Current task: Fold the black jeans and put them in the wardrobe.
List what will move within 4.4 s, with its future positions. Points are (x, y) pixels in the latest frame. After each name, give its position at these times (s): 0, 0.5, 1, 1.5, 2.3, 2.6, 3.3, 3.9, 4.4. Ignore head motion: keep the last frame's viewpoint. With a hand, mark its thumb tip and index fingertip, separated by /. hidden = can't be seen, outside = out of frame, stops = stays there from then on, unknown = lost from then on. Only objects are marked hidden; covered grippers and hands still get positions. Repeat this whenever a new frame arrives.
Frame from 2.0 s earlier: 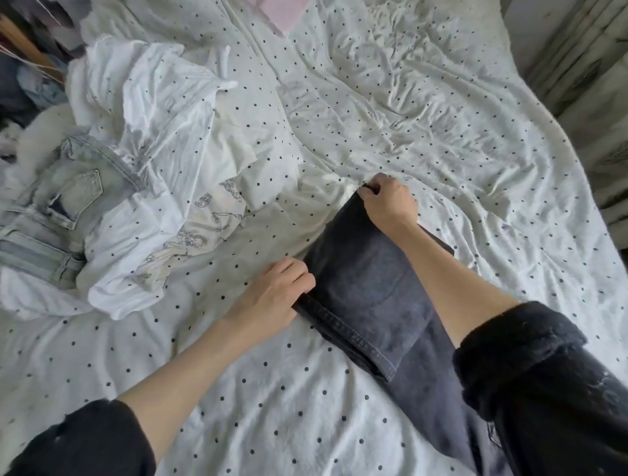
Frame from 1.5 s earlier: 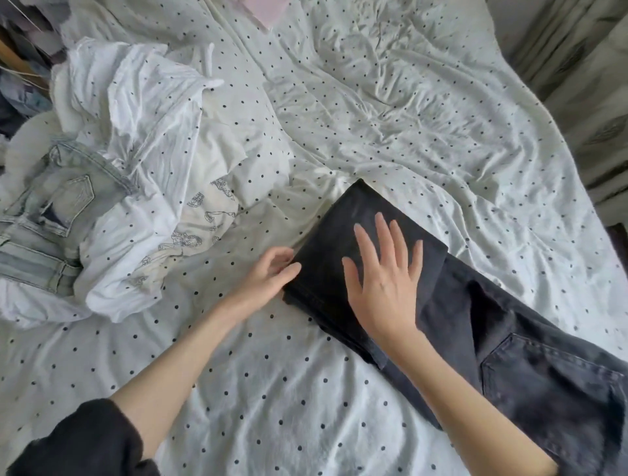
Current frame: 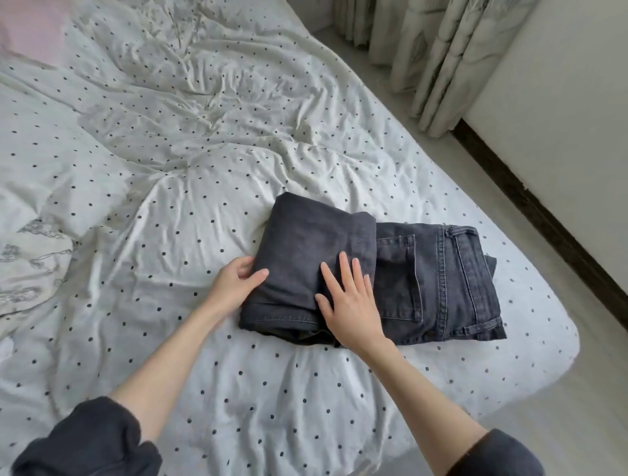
black jeans: (365, 275) (402, 278) (444, 283) (426, 287) (428, 289) (437, 300) hidden hidden hidden
left hand: (266, 272)/(256, 258) (379, 277)/(369, 233) (426, 281)/(433, 236) (419, 272)/(419, 245) (384, 273)/(373, 273) (387, 278)/(382, 274) outside unknown
right hand: (318, 292)/(325, 259) (427, 264)/(409, 262) (463, 286)/(474, 259) (447, 287)/(461, 267) (474, 286)/(485, 296) (486, 302)/(498, 307) unknown

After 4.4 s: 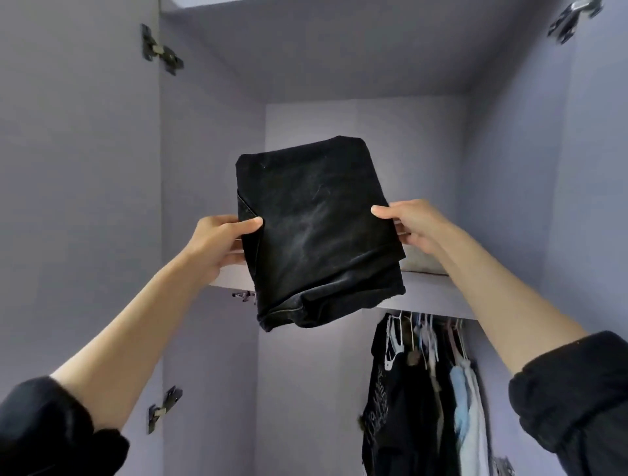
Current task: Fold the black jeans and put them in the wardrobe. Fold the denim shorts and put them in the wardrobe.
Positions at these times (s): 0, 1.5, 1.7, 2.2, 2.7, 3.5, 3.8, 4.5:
black jeans: (317, 232) (332, 246) (346, 248) (339, 243) (331, 254) hidden hidden hidden
left hand: (262, 221)/(261, 224) (313, 250)/(314, 237) (332, 252)/(332, 236) (320, 261)/(320, 244) (147, 346)/(161, 329) unknown
right hand: (368, 212)/(371, 214) (358, 240)/(349, 241) (377, 240)/(364, 240) (346, 243)/(347, 236) (203, 321)/(195, 300) unknown

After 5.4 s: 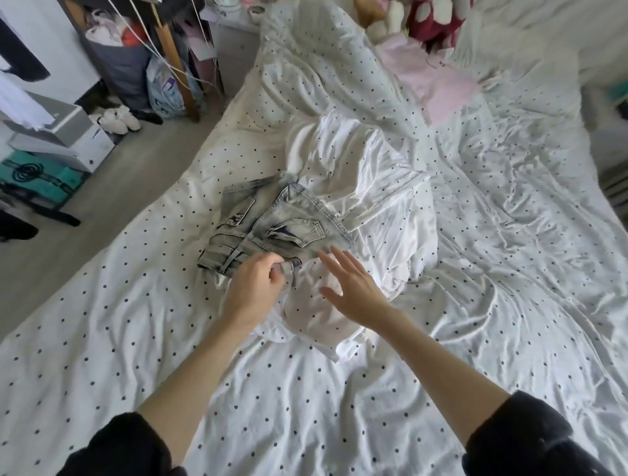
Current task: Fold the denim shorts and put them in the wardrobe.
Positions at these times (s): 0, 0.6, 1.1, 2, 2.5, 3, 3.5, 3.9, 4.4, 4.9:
faded denim shorts: (270, 226) (454, 391) outside outside outside outside (512, 446) (512, 442) (502, 434) outside
left hand: (270, 268)/(278, 259) (615, 265)/outside outside outside outside (554, 336)/(546, 330) (524, 423)/(530, 392) (506, 416)/(518, 387) (436, 398)/(416, 378) (583, 438)/(596, 433)
right hand: (318, 284)/(317, 245) (551, 320)/(558, 327) outside unknown

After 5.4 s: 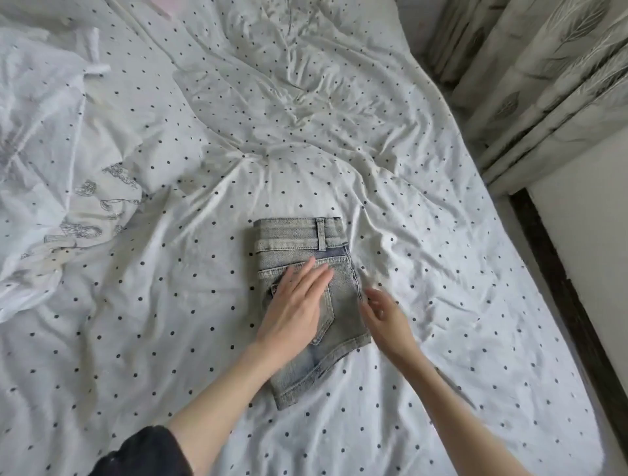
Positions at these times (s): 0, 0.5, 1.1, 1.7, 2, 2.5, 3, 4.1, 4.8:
faded denim shorts: (307, 299) (305, 304) (307, 303) (301, 254) (291, 252) (293, 253) (292, 255) outside hidden
left hand: (314, 295)/(327, 266) (231, 333)/(277, 293) (243, 354)/(285, 316) (253, 249)/(240, 277) (248, 240)/(235, 256) (273, 251)/(267, 223) (252, 250)/(236, 249) outside/(625, 445) unknown
right hand: (361, 302)/(361, 291) (329, 303)/(328, 270) (349, 312)/(353, 312) (376, 230)/(364, 231) (299, 262)/(306, 226) (323, 248)/(326, 227) (337, 244)/(345, 250) outside unknown

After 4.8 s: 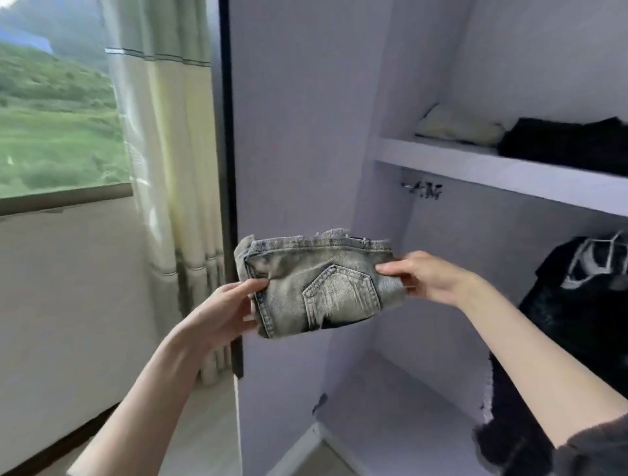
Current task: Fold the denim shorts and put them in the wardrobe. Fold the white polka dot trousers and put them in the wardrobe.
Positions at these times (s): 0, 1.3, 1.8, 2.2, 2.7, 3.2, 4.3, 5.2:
faded denim shorts: (319, 285) (458, 134) (456, 134) (463, 130) (445, 112) (445, 112) hidden hidden
left hand: (270, 284)/(277, 291) (426, 115)/(414, 121) (448, 119)/(444, 118) (448, 135)/(451, 122) (482, 119)/(492, 110) (578, 338)/(607, 347) unknown
right hand: (373, 272)/(370, 273) (497, 115)/(505, 118) (476, 135)/(468, 129) (479, 134)/(476, 125) (521, 120)/(519, 115) (627, 408)/(625, 393) unknown

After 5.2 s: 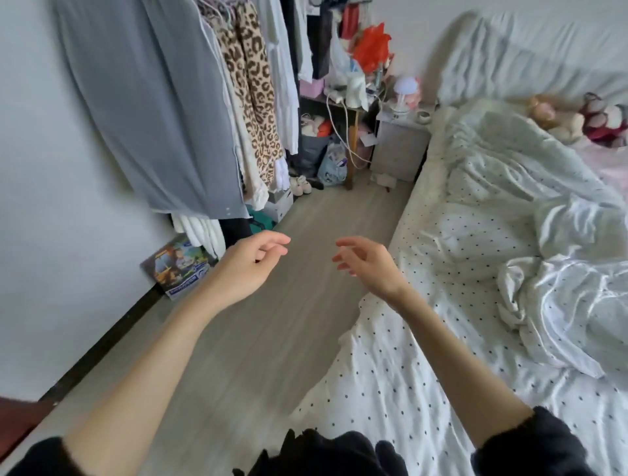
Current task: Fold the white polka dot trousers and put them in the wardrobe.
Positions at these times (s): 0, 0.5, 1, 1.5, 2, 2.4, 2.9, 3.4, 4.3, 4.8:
white polka dot trousers: (574, 290) (574, 290) (574, 290) (574, 290) (610, 281) (618, 273) (620, 252) (593, 260) (535, 307) (527, 305)
left hand: (279, 246)/(293, 240) (334, 172)/(342, 172) (430, 174)/(437, 178) (520, 177)/(524, 183) (554, 184)/(563, 190) (567, 198)/(584, 195) outside (575, 185)/(573, 193) (545, 244)/(540, 243) (536, 240)/(546, 251)
right hand: (343, 250)/(334, 246) (382, 187)/(378, 185) (475, 187)/(475, 186) (572, 208)/(571, 211) (576, 197)/(600, 209) (612, 196)/(610, 197) outside (568, 206)/(567, 210) (604, 277)/(621, 283) (518, 273)/(509, 272)

